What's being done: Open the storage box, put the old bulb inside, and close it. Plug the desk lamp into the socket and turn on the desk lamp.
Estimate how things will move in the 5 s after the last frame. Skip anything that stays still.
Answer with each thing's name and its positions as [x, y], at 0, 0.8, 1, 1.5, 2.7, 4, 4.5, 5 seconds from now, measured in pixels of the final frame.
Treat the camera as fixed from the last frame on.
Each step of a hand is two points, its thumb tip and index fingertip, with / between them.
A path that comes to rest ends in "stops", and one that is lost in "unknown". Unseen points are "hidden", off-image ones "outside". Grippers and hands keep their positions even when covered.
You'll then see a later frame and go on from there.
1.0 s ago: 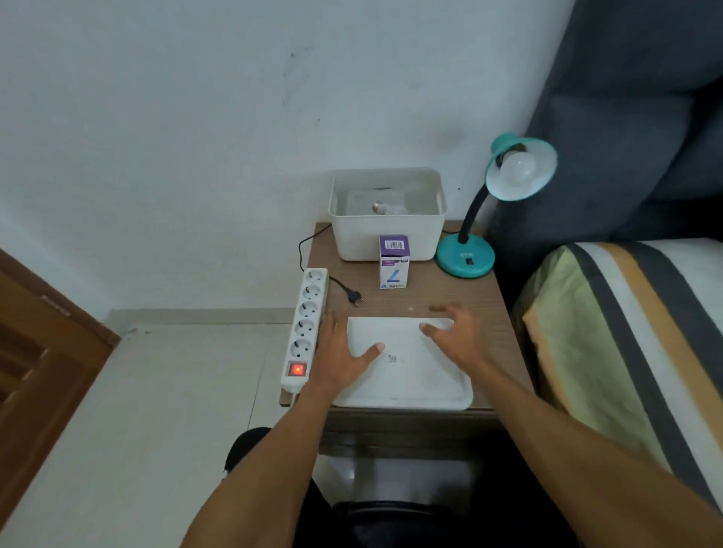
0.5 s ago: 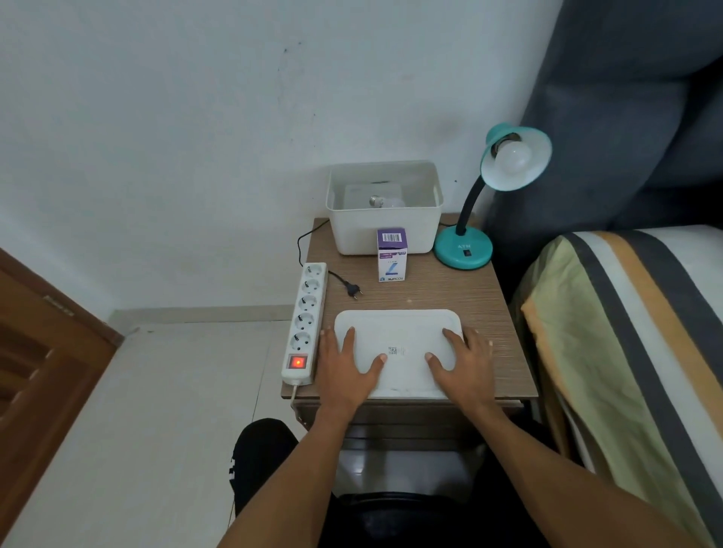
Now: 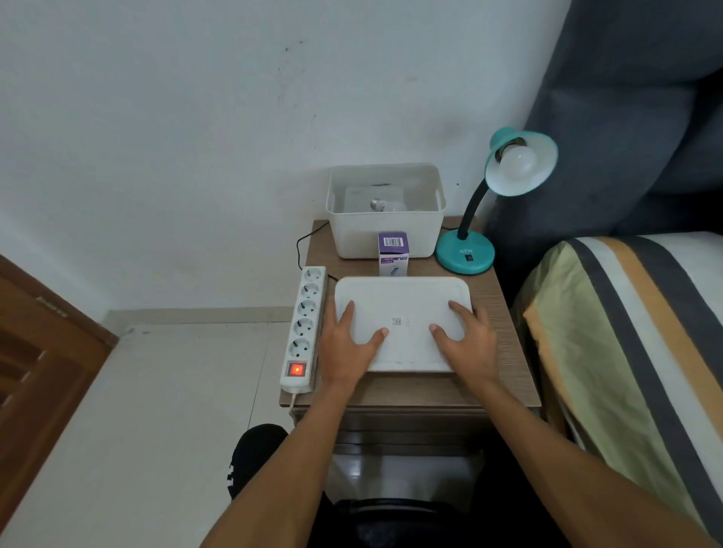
white plastic storage box lid: [403, 322] [385, 184] stops
black lamp plug with cord: [353, 294] [353, 294] [353, 294] [353, 294] [350, 293] [312, 288] stops
left hand: [384, 328]/[349, 302] [369, 191]/[340, 177] [368, 192]/[342, 179] [368, 189]/[341, 180] [326, 347]/[298, 295] [325, 345]/[299, 296] [325, 350]/[295, 296] [417, 322]/[409, 293]
right hand: [434, 328]/[452, 306] [412, 182]/[429, 168] [410, 184]/[426, 173] [411, 186]/[428, 176] [346, 296]/[349, 294] [306, 291]/[308, 290] [314, 287]/[316, 281] [453, 317]/[456, 304]

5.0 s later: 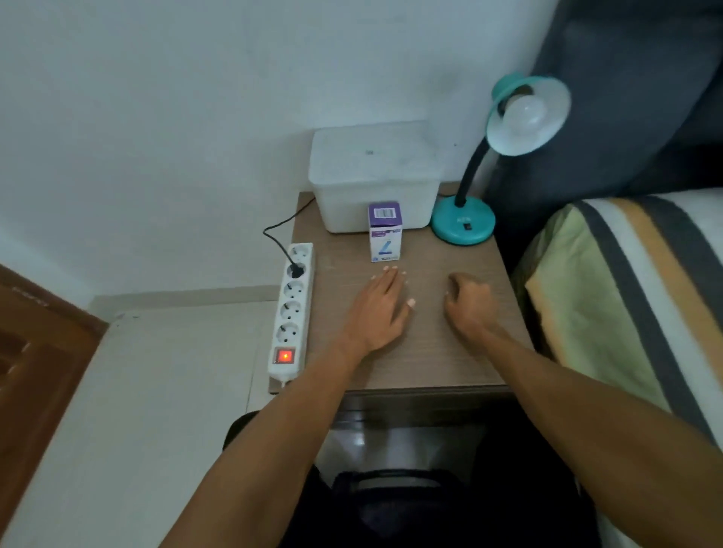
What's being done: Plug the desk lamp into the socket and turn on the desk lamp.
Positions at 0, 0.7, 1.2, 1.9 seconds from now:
left hand: [413, 299]/[403, 269] [459, 240]/[449, 222] stops
right hand: [451, 292]/[454, 278] [475, 254]/[475, 225] [475, 254]/[474, 226] [467, 245]/[472, 225]

